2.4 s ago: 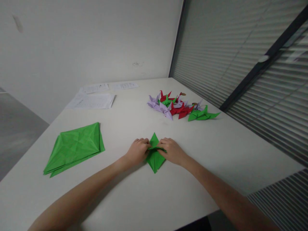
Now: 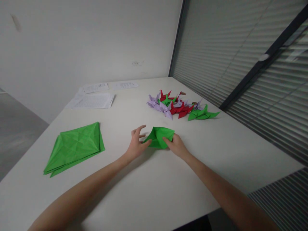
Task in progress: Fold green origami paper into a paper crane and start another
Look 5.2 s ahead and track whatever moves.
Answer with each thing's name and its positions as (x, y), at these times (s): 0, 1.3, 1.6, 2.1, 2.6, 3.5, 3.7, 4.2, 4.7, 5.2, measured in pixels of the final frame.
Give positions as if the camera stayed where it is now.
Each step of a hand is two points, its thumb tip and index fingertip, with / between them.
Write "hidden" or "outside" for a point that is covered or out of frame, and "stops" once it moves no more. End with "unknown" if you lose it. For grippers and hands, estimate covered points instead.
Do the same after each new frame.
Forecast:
folded green origami paper: (159, 139) (159, 143) (160, 142) (161, 144) (160, 145) (153, 149) stops
left hand: (151, 140)/(146, 127) (159, 157)/(157, 154) (160, 158)/(159, 156) (161, 161)/(160, 157) (162, 161)/(162, 157) (153, 137)/(155, 139) (151, 133)/(152, 136) (157, 141)/(157, 139) (155, 141)/(156, 138) (154, 143)/(155, 139)
right hand: (163, 137)/(161, 137) (162, 139)/(163, 144) (163, 139)/(165, 142) (164, 138)/(167, 142) (165, 139)/(163, 139) (161, 140)/(158, 139) (163, 139)/(159, 137) (162, 139)/(158, 138) (164, 137)/(162, 134) (165, 139)/(164, 137)

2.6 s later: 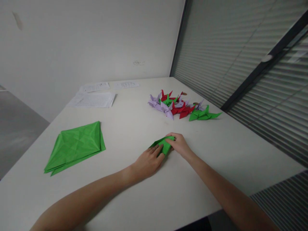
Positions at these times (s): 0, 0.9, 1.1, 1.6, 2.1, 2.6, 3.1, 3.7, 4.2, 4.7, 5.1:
folded green origami paper: (161, 145) (154, 149) (154, 148) (153, 150) (152, 148) (152, 148) (153, 148) (153, 146) stops
left hand: (163, 161)/(163, 157) (153, 137)/(156, 139) (152, 133)/(153, 136) (158, 141)/(158, 139) (156, 141)/(157, 138) (155, 143)/(156, 139) (156, 144)/(156, 137) (154, 139)/(157, 142) stops

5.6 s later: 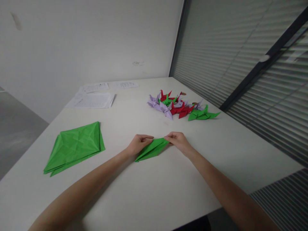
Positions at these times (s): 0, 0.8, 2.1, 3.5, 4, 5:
folded green origami paper: (154, 148) (159, 141) (158, 144) (160, 144) (158, 145) (153, 143)
left hand: (153, 139)/(154, 139) (153, 151)/(157, 144) (153, 149)/(155, 150) (156, 152)/(156, 150) (158, 154)/(160, 145) (155, 148)/(153, 146)
right hand: (164, 137)/(166, 139) (161, 145)/(160, 144) (160, 145)/(161, 146) (165, 143)/(163, 143) (161, 148)/(156, 143) (163, 146)/(164, 147)

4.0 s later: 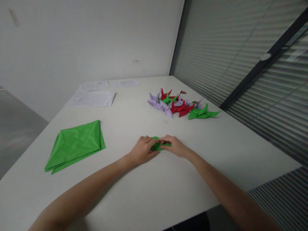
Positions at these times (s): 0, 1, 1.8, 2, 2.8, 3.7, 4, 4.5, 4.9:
folded green origami paper: (158, 144) (153, 141) (153, 141) (153, 141) (151, 143) stops
left hand: (158, 152)/(160, 143) (155, 146)/(153, 144) (154, 145)/(158, 145) (155, 146)/(157, 145) (154, 147)/(156, 141) (153, 145)/(151, 146) stops
right hand: (161, 146)/(156, 142) (163, 144)/(164, 145) (162, 143)/(164, 144) (164, 141)/(165, 144) (166, 146)/(165, 145) (161, 143)/(163, 145) (162, 143)/(163, 145) (162, 147)/(162, 145) (161, 146)/(160, 146)

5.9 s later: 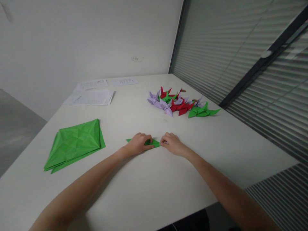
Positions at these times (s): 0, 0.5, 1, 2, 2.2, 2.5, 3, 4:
folded green origami paper: (151, 142) (151, 142) (151, 142) (151, 142) (151, 142) (150, 144) (150, 142) (155, 136)
right hand: (160, 143)/(161, 145) (160, 144)/(161, 145) (161, 144)/(162, 145) (160, 144)/(161, 140) (159, 147)/(156, 144) (158, 146)/(156, 146) (158, 149)/(154, 145) (164, 144)/(163, 144)

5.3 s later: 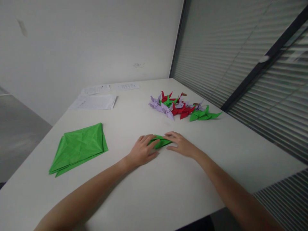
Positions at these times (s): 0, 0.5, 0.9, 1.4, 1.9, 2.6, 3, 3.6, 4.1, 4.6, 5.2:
left hand: (157, 153)/(160, 141) (154, 144)/(156, 138) (157, 151)/(159, 148) (158, 151)/(159, 150) (158, 151)/(160, 150) (158, 149)/(158, 150) (157, 148)/(158, 150) (156, 147)/(155, 150) (155, 146)/(153, 150) (154, 146)/(153, 149) (154, 146)/(149, 148)
right hand: (167, 146)/(162, 138) (167, 140)/(165, 138) (165, 146)/(163, 143) (163, 150)/(160, 148) (161, 150)/(158, 150) (161, 149)/(160, 149) (160, 146)/(161, 148) (163, 147)/(163, 148) (162, 144)/(165, 147) stops

